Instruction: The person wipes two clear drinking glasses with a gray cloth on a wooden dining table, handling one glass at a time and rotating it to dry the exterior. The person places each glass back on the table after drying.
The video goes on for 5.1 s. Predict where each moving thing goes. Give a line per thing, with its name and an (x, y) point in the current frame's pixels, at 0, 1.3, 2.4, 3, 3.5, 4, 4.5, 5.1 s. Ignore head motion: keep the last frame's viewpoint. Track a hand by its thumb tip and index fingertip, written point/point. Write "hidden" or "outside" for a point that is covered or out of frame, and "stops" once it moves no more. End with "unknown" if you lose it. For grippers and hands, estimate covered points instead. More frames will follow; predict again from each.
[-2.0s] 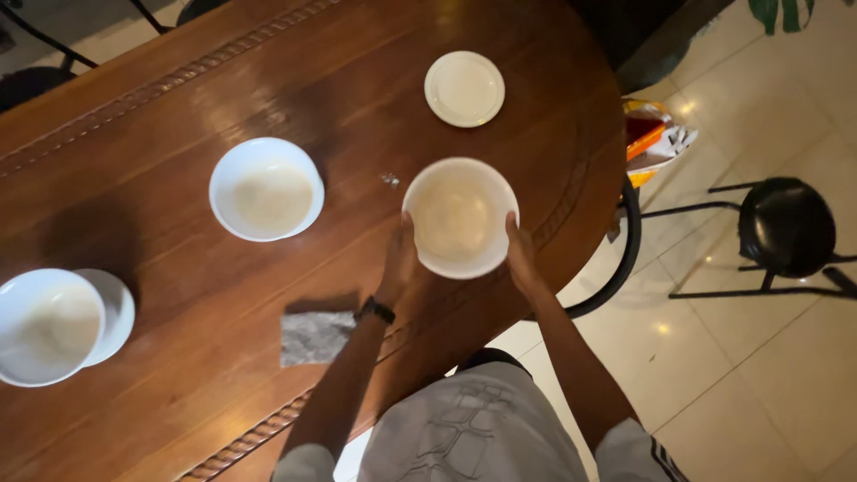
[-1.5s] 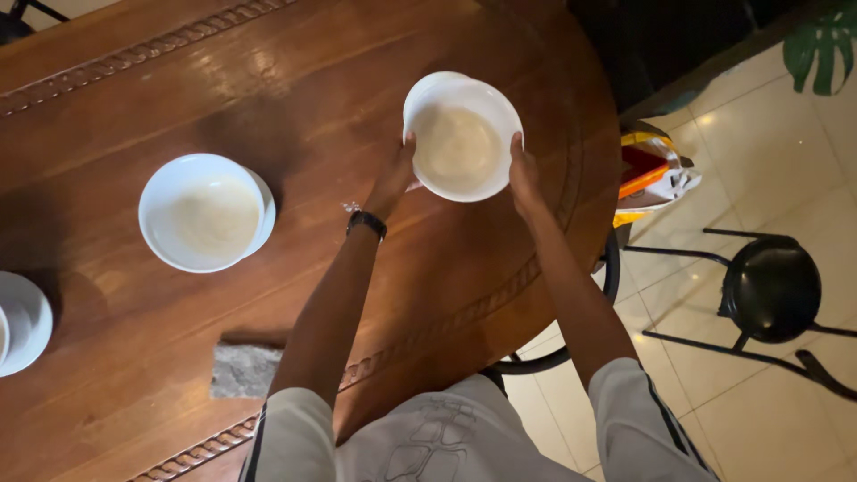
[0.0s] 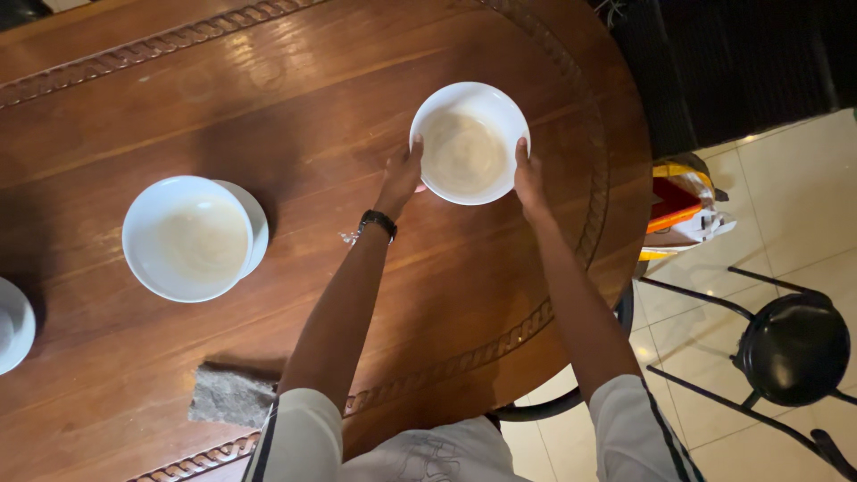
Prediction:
white bowl: (470, 143) (481, 126) stops
left hand: (419, 134)/(428, 150) outside outside outside outside outside outside outside
right hand: (522, 138)/(508, 144) (314, 385)/(311, 381) outside outside outside outside outside outside

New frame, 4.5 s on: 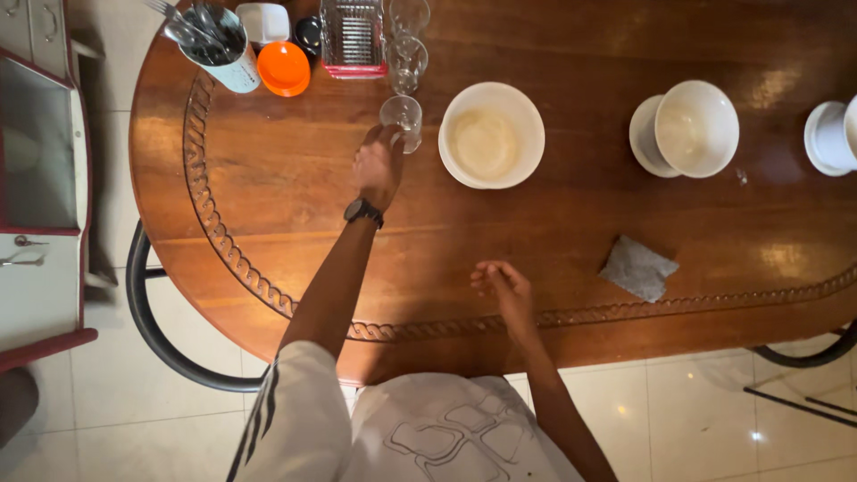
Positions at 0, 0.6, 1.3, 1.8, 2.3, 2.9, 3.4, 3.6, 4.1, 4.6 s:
clear drinking glass: (402, 123) (510, 249) (631, 305) (676, 300) (692, 287) (800, 316) (788, 329) (791, 322) (773, 295) (747, 298)
gray cloth: (639, 268) (639, 268) (639, 268) (649, 260) (809, 280) outside outside (838, 335) (852, 313) (775, 382)
left hand: (402, 141)/(399, 129) (481, 254)/(482, 236) (639, 324)/(623, 292) (687, 314)/(664, 288) (715, 309)/(676, 274) (833, 354)/(792, 297) (829, 386)/(771, 312) (810, 371)/(776, 310) (799, 353)/(733, 276) (727, 337)/(697, 269)
right hand: (493, 268)/(480, 268) (523, 286)/(521, 255) (664, 315)/(659, 304) (652, 280)/(662, 290) (788, 295)/(792, 295) outside (826, 395)/outside (812, 361)/(821, 297) (781, 362)/(810, 312) (779, 394)/(774, 351)

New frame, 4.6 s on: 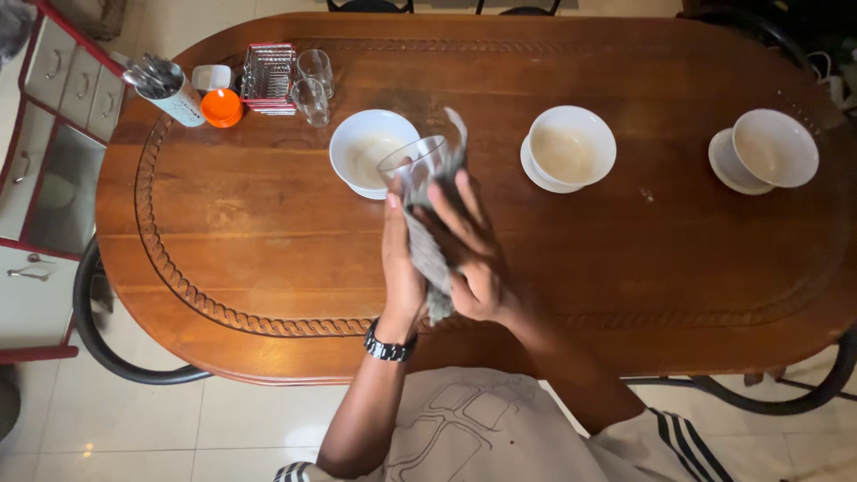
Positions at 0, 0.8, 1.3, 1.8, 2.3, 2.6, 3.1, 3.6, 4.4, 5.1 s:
clear drinking glass: (416, 174) (435, 169) (443, 177) (446, 170) (426, 175) (428, 179) (423, 205) (443, 191) (417, 186) (446, 202)
gray cloth: (431, 234) (442, 221) (462, 228) (458, 200) (438, 227) (456, 204) (469, 210) (490, 224) (476, 206) (496, 208)
left hand: (392, 198)/(406, 167) (409, 194)/(409, 154) (433, 197)/(420, 162) (417, 194)/(423, 157) (396, 192)/(416, 152) (426, 206)/(416, 156) (450, 217)/(422, 159) (482, 234)/(418, 163) (409, 210)/(388, 173) (478, 233)/(420, 176)
right hand: (449, 253)/(434, 212) (453, 244)/(454, 188) (472, 232)/(480, 168) (460, 218)/(489, 149) (445, 251)/(457, 187) (458, 222)/(483, 150) (463, 227)/(477, 182) (531, 189)/(510, 170) (475, 218)/(478, 187) (521, 218)/(511, 187)

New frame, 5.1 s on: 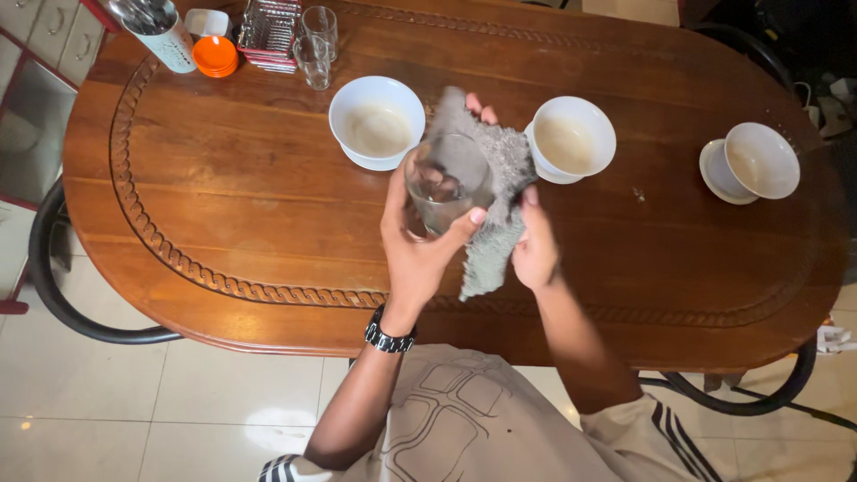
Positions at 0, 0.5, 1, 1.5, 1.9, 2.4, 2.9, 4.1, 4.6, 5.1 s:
clear drinking glass: (450, 181) (423, 192) (433, 181) (438, 183) (435, 184) (439, 190) (447, 194) (413, 187) (425, 201) (429, 200)
gray cloth: (497, 195) (440, 230) (440, 219) (449, 226) (447, 226) (453, 232) (455, 247) (469, 233) (489, 229) (477, 218)
left hand: (479, 215)/(427, 152) (442, 208)/(415, 166) (418, 146)/(419, 140) (416, 149)/(413, 137) (419, 138)/(415, 152) (424, 153)/(422, 149) (428, 145)/(433, 151) (374, 151)/(389, 151) (390, 165)/(403, 170) (405, 167)/(407, 167)
right hand: (521, 207)/(514, 176) (454, 226)/(452, 214) (468, 220)/(457, 206) (451, 237)/(442, 214) (436, 251)/(427, 236) (430, 262)/(421, 231) (435, 274)/(427, 249) (462, 243)/(476, 211) (501, 205)/(499, 194) (510, 207)/(498, 199)

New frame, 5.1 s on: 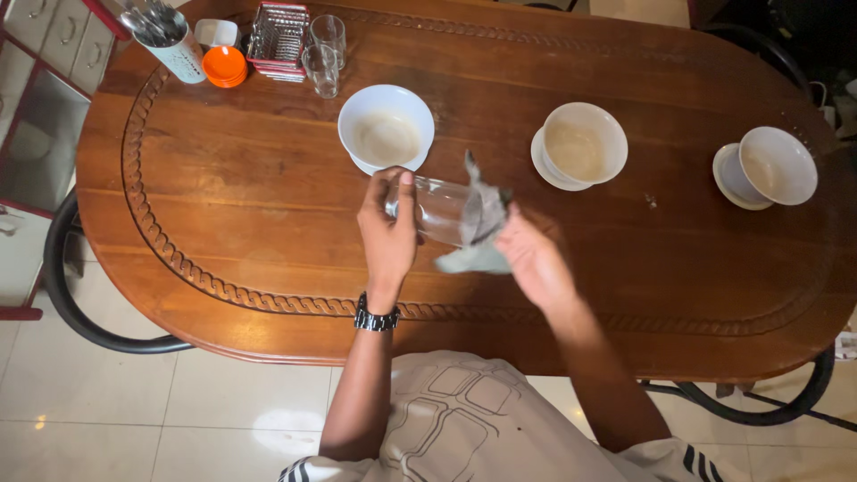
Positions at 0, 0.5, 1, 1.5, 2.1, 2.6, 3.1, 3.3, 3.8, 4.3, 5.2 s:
clear drinking glass: (434, 209) (441, 225) (424, 222) (419, 229) (448, 237) (437, 235) (447, 223) (444, 224) (445, 222) (447, 218) (436, 224)
gray cloth: (482, 225) (462, 237) (454, 271) (448, 261) (467, 281) (469, 266) (471, 263) (455, 272) (458, 276) (480, 261) (470, 255)
left hand: (409, 177)/(411, 176) (417, 182)/(427, 185) (379, 183)/(403, 195) (376, 191)/(404, 194) (433, 200)/(435, 200) (431, 206)/(436, 192) (445, 194)/(443, 178) (440, 186)/(440, 179) (438, 187)/(439, 174) (441, 188)/(440, 166) (425, 193)/(429, 178)
right hand: (515, 214)/(503, 206) (440, 284)/(446, 223) (469, 266)/(472, 225) (447, 324)/(452, 270) (441, 289)/(440, 262) (452, 276)/(446, 265) (442, 270)/(435, 261) (440, 283)/(437, 263) (437, 276)/(439, 257) (452, 254)/(450, 246) (436, 255)/(432, 243)

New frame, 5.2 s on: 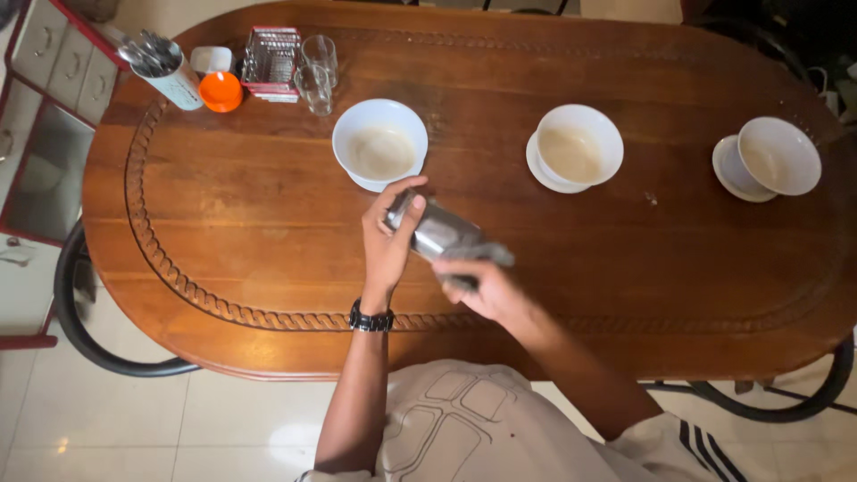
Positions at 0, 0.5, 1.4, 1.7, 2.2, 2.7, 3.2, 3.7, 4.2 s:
clear drinking glass: (434, 229) (434, 223) (428, 221) (384, 209) (399, 217) (396, 217) (393, 215) (398, 222) (390, 215)
gray cloth: (470, 257) (479, 247) (463, 261) (478, 251) (457, 213) (426, 223) (420, 224) (432, 232) (477, 230)
left hand: (421, 198)/(424, 182) (425, 193)/(426, 174) (402, 178)/(407, 170) (344, 174)/(349, 164) (358, 187)/(367, 176) (379, 186)/(386, 178) (385, 188)/(389, 183) (378, 193)/(384, 186) (354, 191)/(356, 189)
right hand: (436, 259)/(431, 247) (455, 265)/(445, 254) (434, 268)/(426, 261) (459, 257)/(451, 245) (460, 251)/(451, 219) (452, 229)/(424, 213) (447, 221)/(422, 214) (462, 216)/(447, 198) (470, 272)/(473, 237)

